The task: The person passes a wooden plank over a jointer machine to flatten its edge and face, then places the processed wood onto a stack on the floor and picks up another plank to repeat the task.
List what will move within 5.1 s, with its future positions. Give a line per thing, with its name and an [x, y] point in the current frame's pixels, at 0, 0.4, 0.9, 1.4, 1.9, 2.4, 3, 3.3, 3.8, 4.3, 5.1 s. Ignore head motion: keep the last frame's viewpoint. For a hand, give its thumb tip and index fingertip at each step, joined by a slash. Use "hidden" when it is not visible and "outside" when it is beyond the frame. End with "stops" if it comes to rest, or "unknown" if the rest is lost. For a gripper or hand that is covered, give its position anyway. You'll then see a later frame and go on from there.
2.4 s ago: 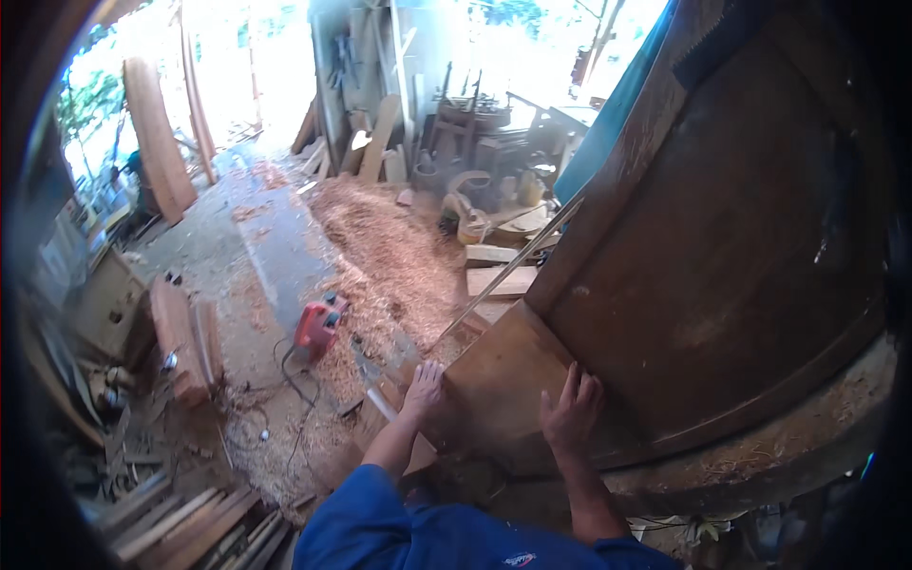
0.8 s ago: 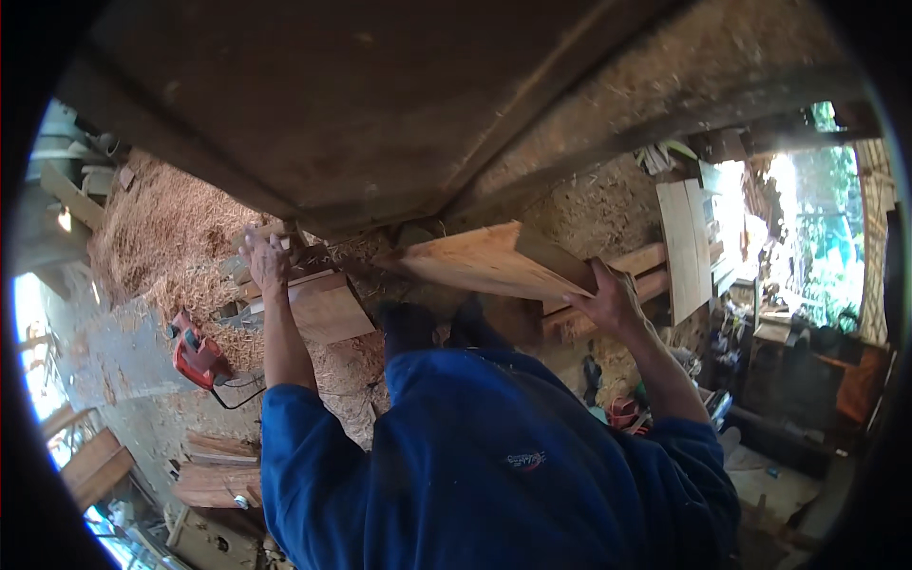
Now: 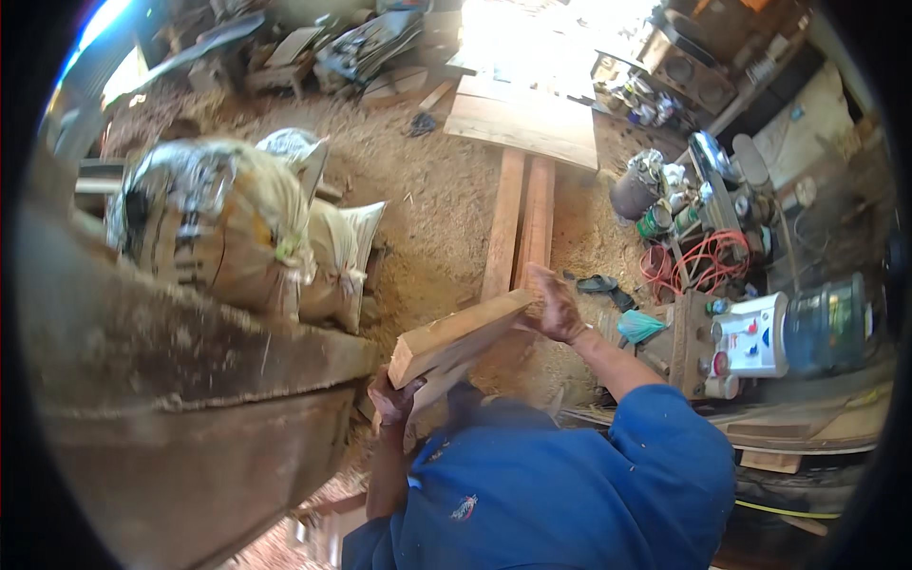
wide wooden plank: [453, 349] [433, 248] [403, 130] [459, 138] [458, 119] [414, 118] [283, 49] outside outside [279, 31] [260, 6]
left hand: [426, 379]/[398, 368] [377, 277]/[359, 267] [294, 97]/[326, 85] [398, 108]/[426, 111] [418, 111]/[431, 116] [428, 131]/[437, 143] [312, 73]/[320, 65] outside outside [261, 54]/[270, 60] [260, 9]/[253, 16]
right hand: [520, 314]/[532, 266] [476, 338]/[474, 306] [522, 267]/[529, 240] [530, 211]/[539, 193] [514, 151]/[519, 140] [454, 109]/[454, 103] [327, 17]/[318, 11] outside outside [303, 5]/[305, 1] outside

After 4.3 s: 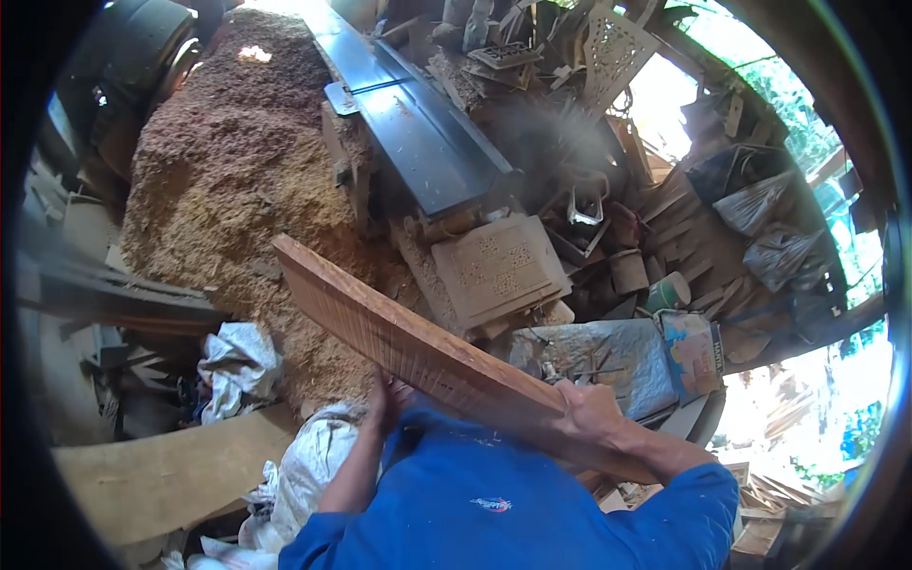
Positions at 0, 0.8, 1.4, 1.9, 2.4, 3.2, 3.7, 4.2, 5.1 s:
wide wooden plank: [449, 370] [489, 135] [477, 133] [480, 136] [473, 121] [444, 93] [424, 75] [405, 59] [381, 30]
left hand: [380, 366]/[397, 365] [483, 137]/[462, 130] [469, 138]/[449, 134] [462, 139]/[443, 137] [452, 120]/[435, 120] [446, 124]/[430, 118] [472, 130]/[452, 127] [446, 89]/[427, 93] [406, 48]/[397, 54]
right hand: [544, 424]/[562, 398] [533, 187]/[556, 175] [519, 171]/[532, 132] [572, 245]/[571, 185] [553, 217]/[552, 159] [485, 130]/[479, 82] [445, 86]/[441, 47] [414, 53]/[412, 25] [384, 24]/[392, 7]

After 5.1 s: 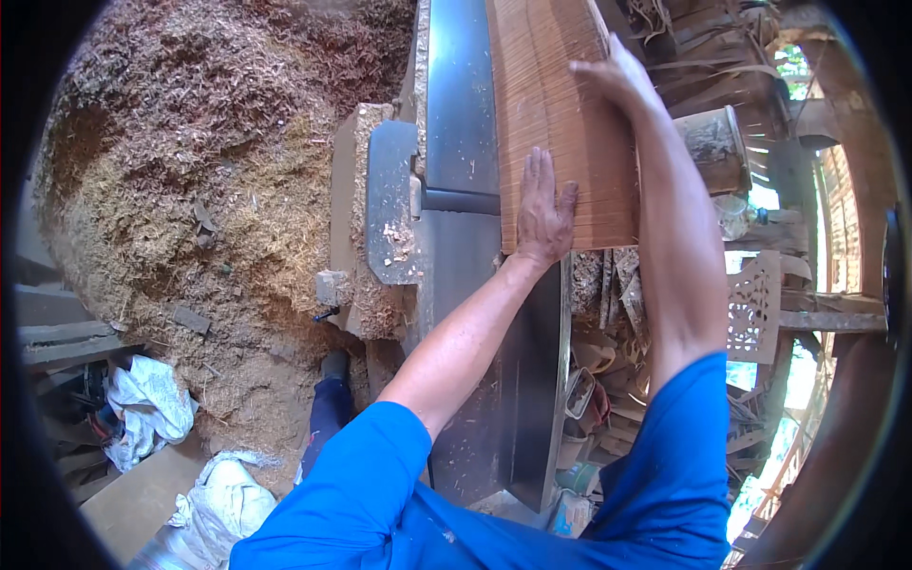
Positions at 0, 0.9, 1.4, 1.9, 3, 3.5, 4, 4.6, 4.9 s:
wide wooden plank: [556, 71] [538, 59] [568, 314] [545, 455] [548, 441] [550, 430] [555, 416] [563, 394] [569, 386]
left hand: [574, 182]/[541, 150] [493, 450]/[505, 423] [526, 343]/[513, 304] [529, 441]/[519, 413] [517, 362]/[505, 324] [520, 318]/[506, 279] [519, 315]/[497, 277] [529, 330]/[503, 283] [530, 331]/[505, 286]
right hand: [569, 63]/[604, 34] [572, 143]/[614, 80] [566, 468]/[620, 439] outside outside/[566, 567] [538, 569]/[575, 554] [545, 550]/[588, 530] [556, 520]/[603, 495] [560, 507]/[610, 481]

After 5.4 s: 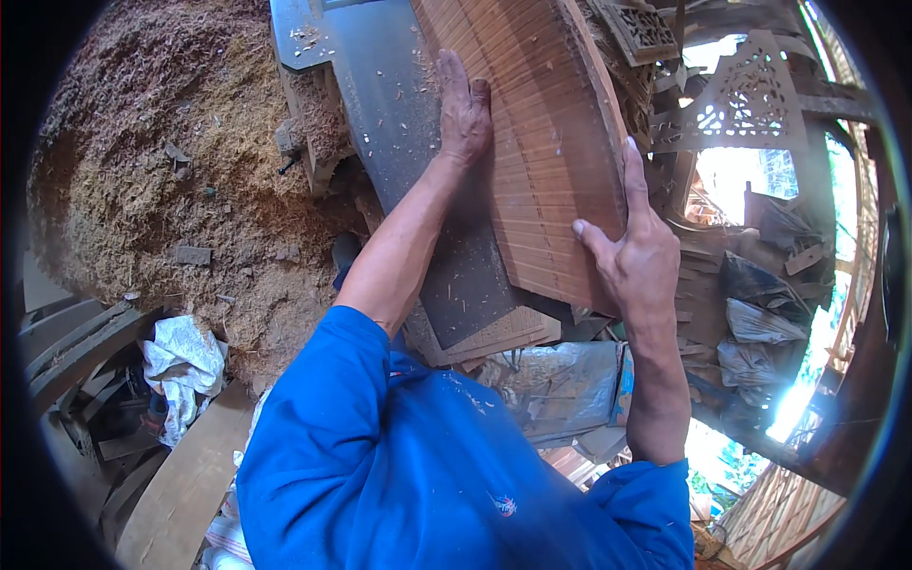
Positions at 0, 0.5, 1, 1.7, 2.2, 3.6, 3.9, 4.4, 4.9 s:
wide wooden plank: [530, 93] [511, 52] outside outside outside outside [555, 20] [619, 306] [602, 361]
left hand: [485, 80]/[449, 52] [541, 136]/[489, 95] [511, 47]/[466, 29] outside outside [393, 32]/[400, 25] outside [550, 259]/[536, 280] [579, 353]/[547, 312]
right hand: [583, 228]/[635, 141] [555, 104]/[598, 25] outside outside outside outside [732, 428]/[800, 277] [641, 539]/[679, 508] [617, 542]/[643, 520]

